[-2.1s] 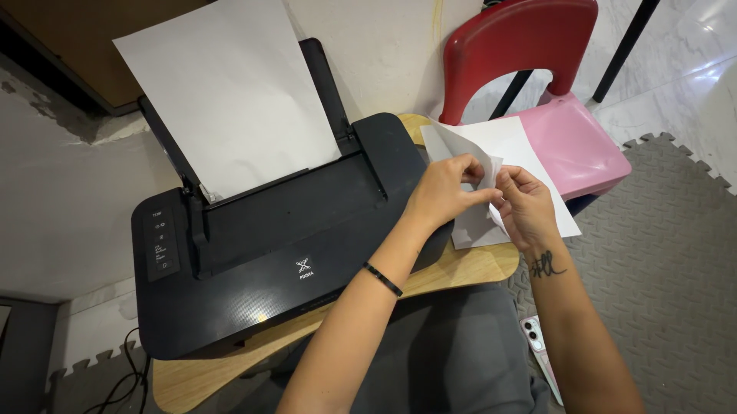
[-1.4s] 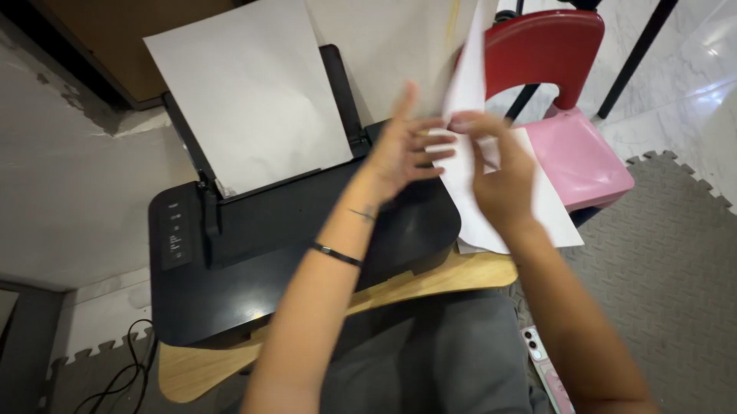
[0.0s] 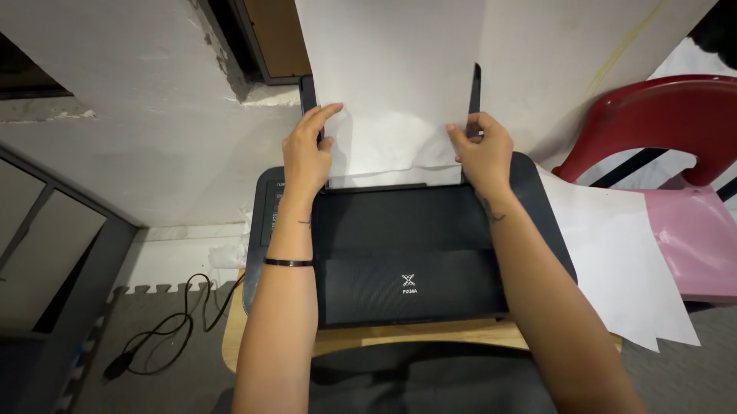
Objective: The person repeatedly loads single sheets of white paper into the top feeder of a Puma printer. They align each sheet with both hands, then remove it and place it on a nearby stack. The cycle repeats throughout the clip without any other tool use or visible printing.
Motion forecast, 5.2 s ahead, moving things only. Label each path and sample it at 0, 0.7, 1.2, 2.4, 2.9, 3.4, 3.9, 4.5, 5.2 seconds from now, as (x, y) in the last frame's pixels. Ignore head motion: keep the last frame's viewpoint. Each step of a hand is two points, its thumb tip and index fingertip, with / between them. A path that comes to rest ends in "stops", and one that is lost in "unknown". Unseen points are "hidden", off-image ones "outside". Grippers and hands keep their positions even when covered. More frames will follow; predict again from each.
white paper sheet: (395, 75) (398, 82) (391, 93) (390, 100) (391, 105) (406, 98) stops
white paper sheet: (601, 255) (601, 255) (601, 255) (601, 255) (601, 255) (601, 255) (605, 241) (590, 234) (589, 238)
left hand: (330, 139)/(337, 105) (336, 154)/(336, 128) (335, 149)/(327, 139) (333, 142)/(322, 133) (356, 171)/(316, 117) (532, 236)/(541, 213) (617, 269)/(608, 254) (627, 270)/(598, 254) (632, 274)/(600, 253)
right hand: (449, 129)/(457, 130) (456, 125)/(464, 127) (453, 131)/(461, 126) (458, 133)/(460, 133) (480, 129)/(480, 123) (577, 313)/(585, 281) (635, 279)/(628, 276) (598, 281)/(601, 267) (601, 282)/(601, 269)

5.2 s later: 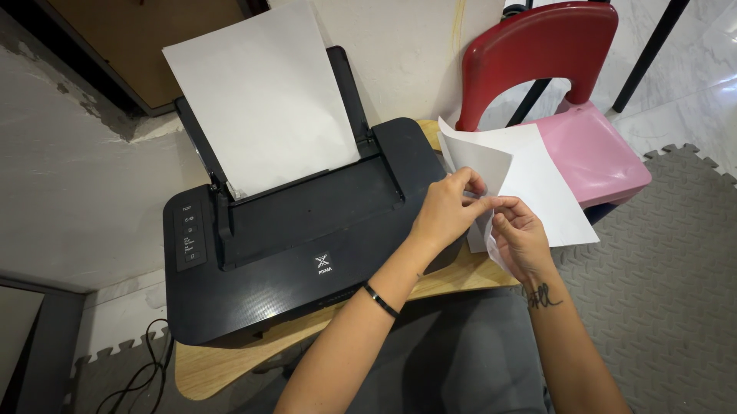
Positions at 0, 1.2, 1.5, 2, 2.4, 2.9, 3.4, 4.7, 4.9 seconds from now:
white paper sheet: (481, 178) (485, 181) (478, 181) (474, 180) (478, 189) (479, 190) (480, 191) (277, 113) (259, 87)
left hand: (501, 201)/(478, 190) (499, 200)/(480, 189) (493, 195)/(483, 183) (490, 182)/(473, 174) (483, 178)/(470, 173) (489, 188)/(472, 177) (488, 188)/(470, 175) (220, 152)/(217, 138) (197, 134)/(192, 124)
right hand: (497, 215)/(495, 203) (494, 216)/(498, 199) (501, 205)/(496, 194) (494, 191)/(490, 181) (497, 176)/(492, 172) (497, 164)/(491, 166) (499, 169)/(491, 171) (319, 139)/(342, 113) (316, 129)/(333, 113)

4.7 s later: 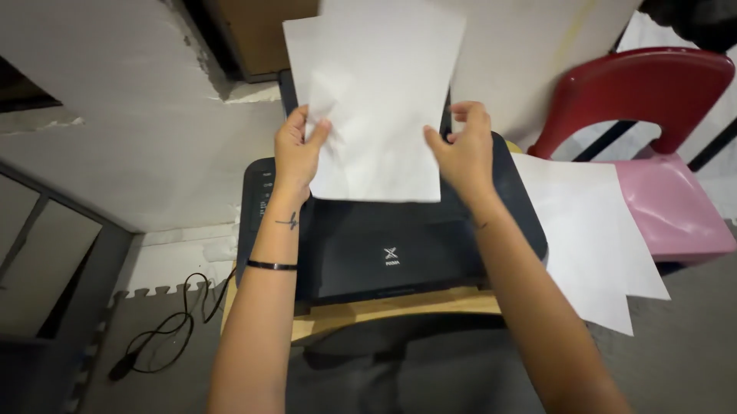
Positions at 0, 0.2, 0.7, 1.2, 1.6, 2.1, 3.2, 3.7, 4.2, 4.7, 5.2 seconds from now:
white paper sheet: (380, 98) (365, 69) (358, 62) (350, 61) (360, 69) (363, 71) (364, 73) (370, 76) (361, 82) stops
left hand: (328, 122)/(327, 109) (310, 101)/(306, 90) (301, 121)/(307, 85) (307, 121)/(300, 95) (305, 129)/(300, 109) (306, 135)/(304, 129) (317, 134)/(286, 118) (358, 148)/(357, 144) (300, 117)/(295, 111) (296, 115)/(283, 102) (302, 120)/(290, 92)
right hand: (424, 131)/(452, 110) (417, 121)/(433, 109) (430, 88)/(432, 86) (421, 91)/(427, 94) (418, 112)/(431, 114) (424, 120)/(432, 122) (426, 118)/(432, 118) (424, 124)/(434, 125) (423, 126)/(432, 129) (428, 120)/(441, 115) (427, 125)/(434, 129)

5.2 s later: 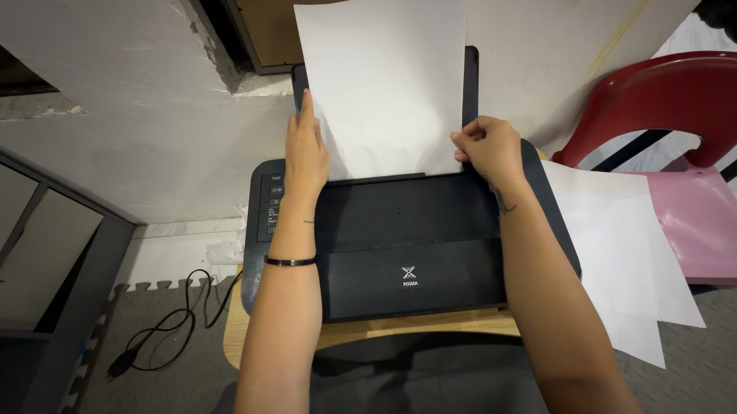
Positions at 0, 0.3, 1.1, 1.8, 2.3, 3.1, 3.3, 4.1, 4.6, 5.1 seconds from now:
stack of white paper: (385, 87) (390, 85) (392, 87) (387, 85) (387, 85) (388, 87) (389, 81) (387, 66) (255, 172) (216, 177)
left hand: (317, 122)/(305, 91) (325, 124)/(308, 94) (332, 134)/(311, 95) (323, 126)/(301, 89) (349, 152)/(309, 109) (333, 130)/(320, 110) (340, 130)/(320, 92) (306, 82)/(302, 70) (218, 200)/(210, 179) (196, 217)/(194, 202)
right hand: (454, 134)/(461, 138) (455, 122)/(459, 125) (450, 132)/(467, 119) (458, 108)/(458, 95) (442, 114)/(461, 89) (454, 118)/(460, 105) (447, 123)/(449, 103) outside/(494, 15) (454, 111)/(448, 105) (423, 151)/(429, 147)

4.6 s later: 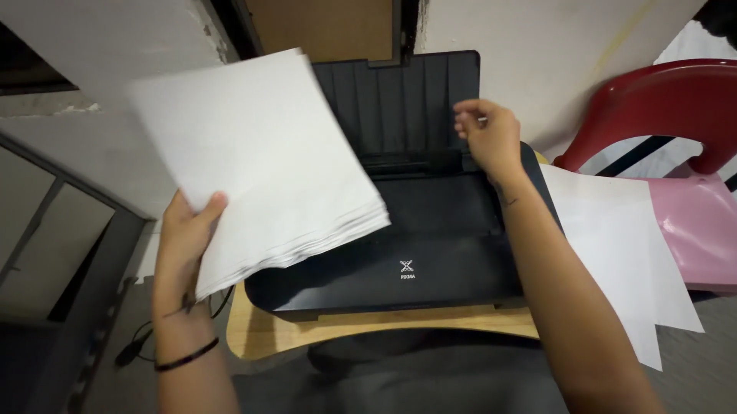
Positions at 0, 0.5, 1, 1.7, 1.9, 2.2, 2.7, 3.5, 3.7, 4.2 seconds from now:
stack of white paper: (263, 167) (225, 170) (326, 100) (392, 83) (396, 103) (398, 90) (399, 60) (394, 74) (393, 76) (393, 80)
left hand: (226, 193)/(219, 173) (204, 208)/(203, 195) (274, 129)/(262, 99) (303, 103)/(267, 61) (309, 123)/(282, 87) (325, 159)/(308, 127) (344, 123)/(336, 105) (337, 134)/(326, 115) (329, 138)/(321, 117) (329, 142)/(319, 119)
right hand: (456, 115)/(451, 109) (425, 153)/(431, 149) (465, 101)/(448, 102) (465, 86)/(478, 58) (460, 106)/(478, 76) (446, 154)/(459, 120) (453, 103)/(458, 76) (446, 112)/(452, 88) (442, 117)/(445, 93) (450, 133)/(467, 128)

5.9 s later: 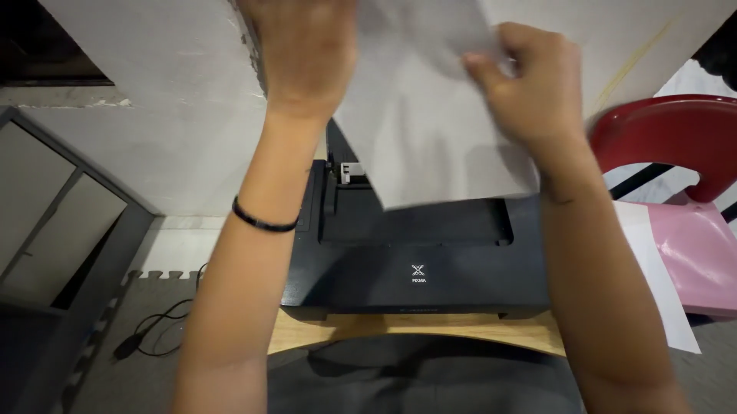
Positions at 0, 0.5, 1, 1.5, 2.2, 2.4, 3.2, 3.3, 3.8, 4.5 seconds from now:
stack of white paper: (426, 98) (426, 86) (423, 89) (434, 97) (418, 100) (413, 99) (415, 101) (416, 102) (418, 100) (440, 108)
left hand: (331, 20)/outside (367, 122)/(365, 106) (363, 120)/(358, 95) (367, 153)/(357, 137) (356, 166)/(348, 151) (356, 158)/(351, 139) (350, 146)/(345, 144) (350, 149)/(345, 146) (353, 159)/(342, 123) (595, 266)/(606, 256)
right hand: (469, 58)/(493, 62) (478, 95)/(477, 92) (478, 99)/(478, 87) (490, 98)/(488, 92) (473, 103)/(472, 95) (467, 106)/(466, 96) (474, 147)/(480, 149) (473, 148)/(480, 151) (490, 128)/(495, 120) (575, 337)/(602, 304)

